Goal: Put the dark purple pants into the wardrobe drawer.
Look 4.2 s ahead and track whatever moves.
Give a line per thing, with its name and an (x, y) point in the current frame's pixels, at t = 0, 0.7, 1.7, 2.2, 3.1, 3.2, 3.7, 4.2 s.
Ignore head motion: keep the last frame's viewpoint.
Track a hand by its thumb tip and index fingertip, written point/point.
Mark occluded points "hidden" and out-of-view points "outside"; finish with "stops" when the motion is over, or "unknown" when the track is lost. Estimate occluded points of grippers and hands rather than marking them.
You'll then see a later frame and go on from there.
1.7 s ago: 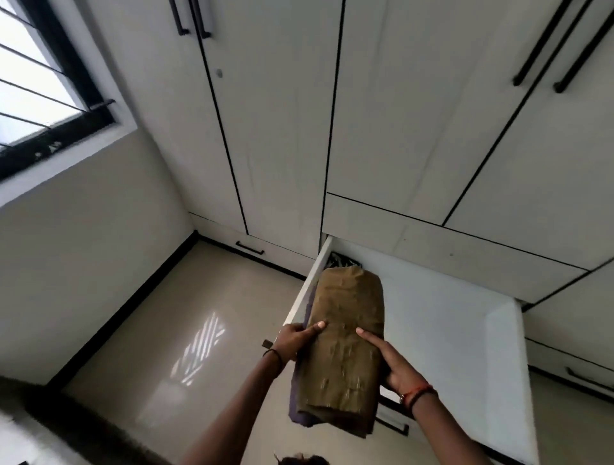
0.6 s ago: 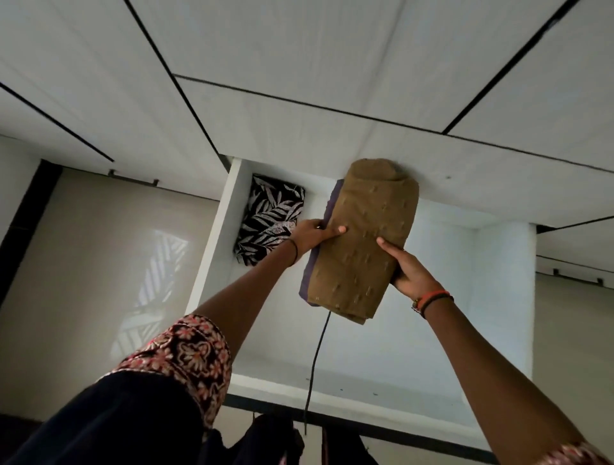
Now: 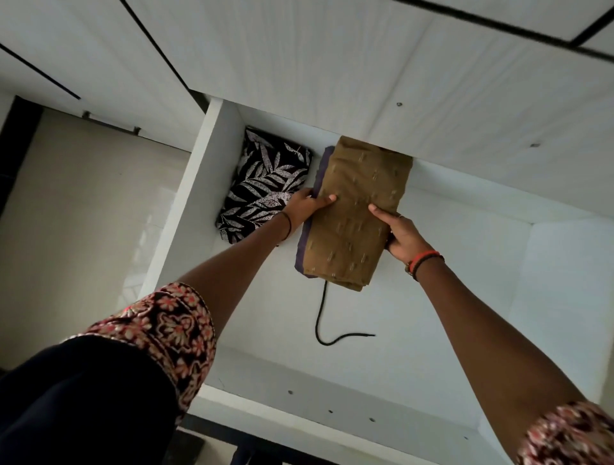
left hand: (338, 198)/(325, 196) (330, 217)/(308, 204) (335, 249)/(341, 227) (331, 250)/(334, 223) (297, 276)/(295, 247) (284, 293)/(278, 263) (115, 463)/(107, 425) outside
right hand: (367, 204)/(369, 207) (375, 212)/(374, 225) (390, 271)/(401, 262) (366, 282)/(368, 284) (376, 273)/(371, 269) (363, 284)/(358, 281) (224, 377)/(214, 393) outside

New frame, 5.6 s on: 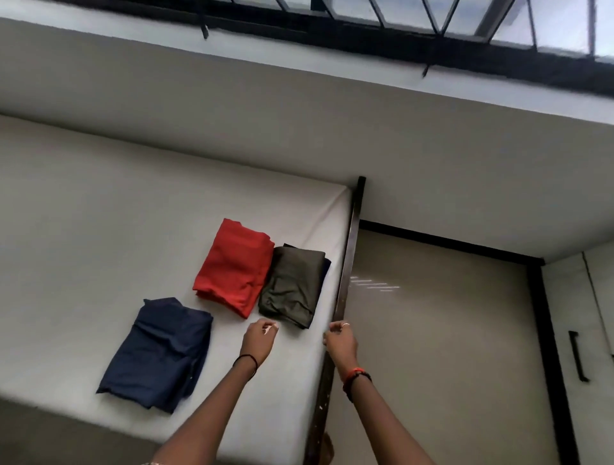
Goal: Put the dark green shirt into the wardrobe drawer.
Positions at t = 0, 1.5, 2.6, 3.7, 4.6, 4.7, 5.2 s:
folded dark green shirt bundle: (295, 285) (295, 285) (392, 346) outside outside outside outside
left hand: (275, 327)/(275, 327) (281, 299)/(286, 295) (387, 315)/(392, 324) outside outside outside outside
right hand: (327, 337)/(327, 331) (299, 278)/(305, 277) (427, 344)/(417, 331) outside unknown

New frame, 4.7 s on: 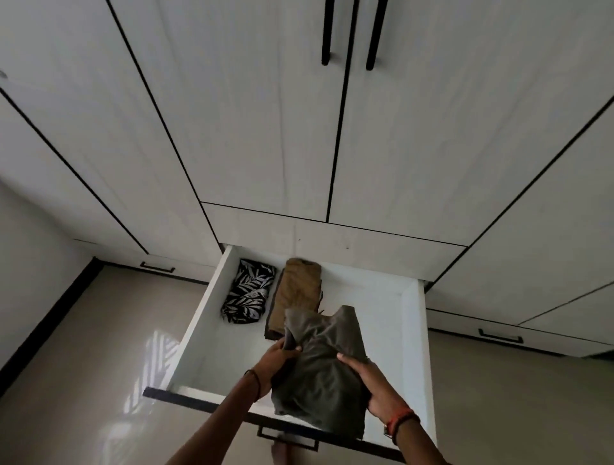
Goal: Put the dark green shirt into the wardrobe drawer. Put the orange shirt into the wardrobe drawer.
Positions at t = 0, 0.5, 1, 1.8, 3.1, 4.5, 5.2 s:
folded dark green shirt bundle: (321, 370) (335, 349) (344, 334) (345, 312) hidden hidden hidden
left hand: (306, 352)/(304, 340) (321, 338)/(320, 328) (332, 326)/(329, 313) (324, 321)/(315, 316) (142, 424)/(148, 417) outside outside
right hand: (335, 361)/(335, 358) (346, 341)/(348, 342) (357, 333)/(354, 333) (354, 329)/(362, 326) (235, 368)/(232, 354) outside outside

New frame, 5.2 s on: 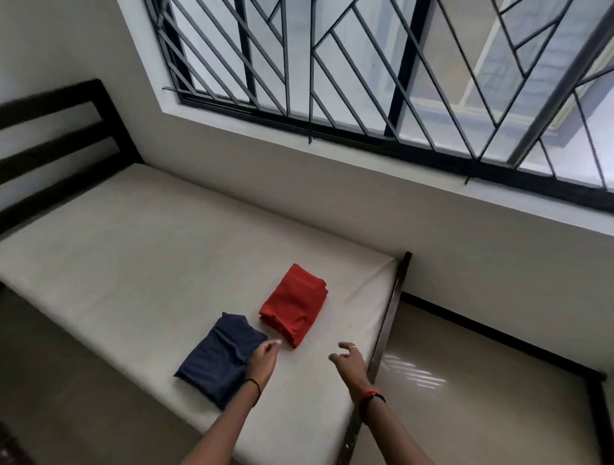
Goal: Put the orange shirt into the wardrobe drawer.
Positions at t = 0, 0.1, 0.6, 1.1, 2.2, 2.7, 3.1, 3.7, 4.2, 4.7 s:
folded orange-red shirt: (295, 304) (295, 304) (295, 304) (293, 302) (303, 303) (340, 332) (389, 356) (466, 423) outside outside
left hand: (280, 343)/(282, 346) (276, 331)/(278, 334) (267, 289)/(268, 294) (284, 278)/(277, 286) (300, 275)/(298, 293) (337, 297)/(326, 317) (386, 313)/(367, 330) (474, 366)/(442, 379) outside outside
right hand: (333, 362)/(338, 351) (326, 351)/(333, 341) (304, 295)/(324, 311) (305, 288)/(326, 303) (318, 292)/(315, 304) (360, 318)/(356, 331) (421, 345)/(410, 354) (521, 429)/(498, 429) outside outside

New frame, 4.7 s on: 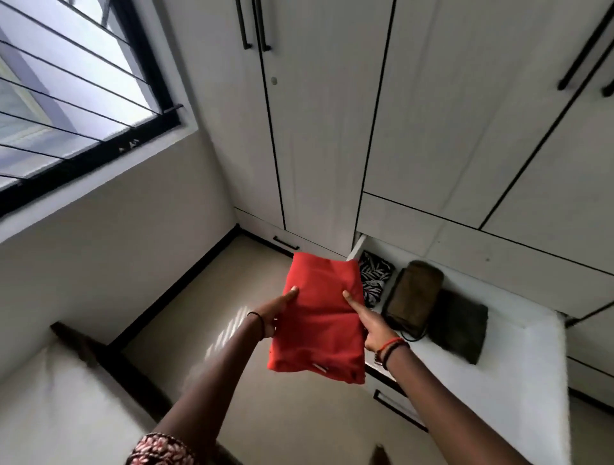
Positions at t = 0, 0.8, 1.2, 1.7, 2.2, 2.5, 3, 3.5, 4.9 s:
folded orange-red shirt: (319, 316) (449, 312) (417, 334) (379, 334) (365, 334) (361, 327) (356, 325) (351, 319) (357, 319)
left hand: (300, 288)/(295, 307) (434, 289)/(427, 302) (405, 314)/(397, 327) (367, 315)/(360, 329) (351, 319)/(345, 325) (344, 315)/(340, 314) (338, 316)/(329, 313) (392, 299)/(379, 295) (366, 327)/(345, 304)
right hand: (337, 294)/(340, 304) (473, 302)/(465, 315) (440, 321)/(433, 337) (394, 317)/(392, 337) (379, 330)/(380, 336) (371, 335)/(377, 331) (364, 331)/(374, 329) (411, 305)/(411, 323) (368, 320)/(377, 325)

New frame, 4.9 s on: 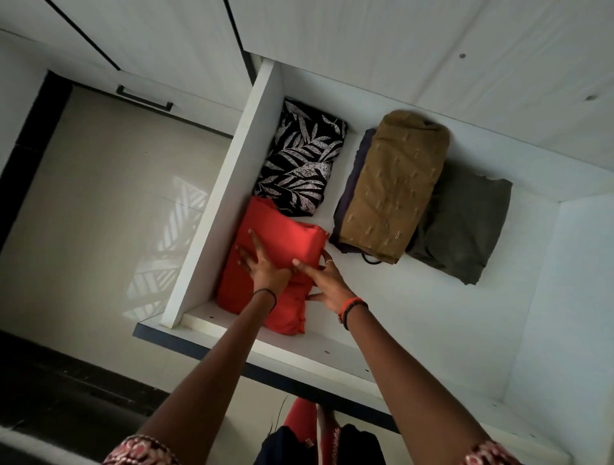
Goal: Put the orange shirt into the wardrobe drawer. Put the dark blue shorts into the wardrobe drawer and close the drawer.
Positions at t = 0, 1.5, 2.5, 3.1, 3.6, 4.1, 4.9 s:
folded orange-red shirt: (272, 266) outside hidden hidden hidden hidden hidden
left hand: (293, 268)/(250, 232) outside outside outside outside outside outside
right hand: (293, 260)/(317, 249) outside outside outside outside outside outside

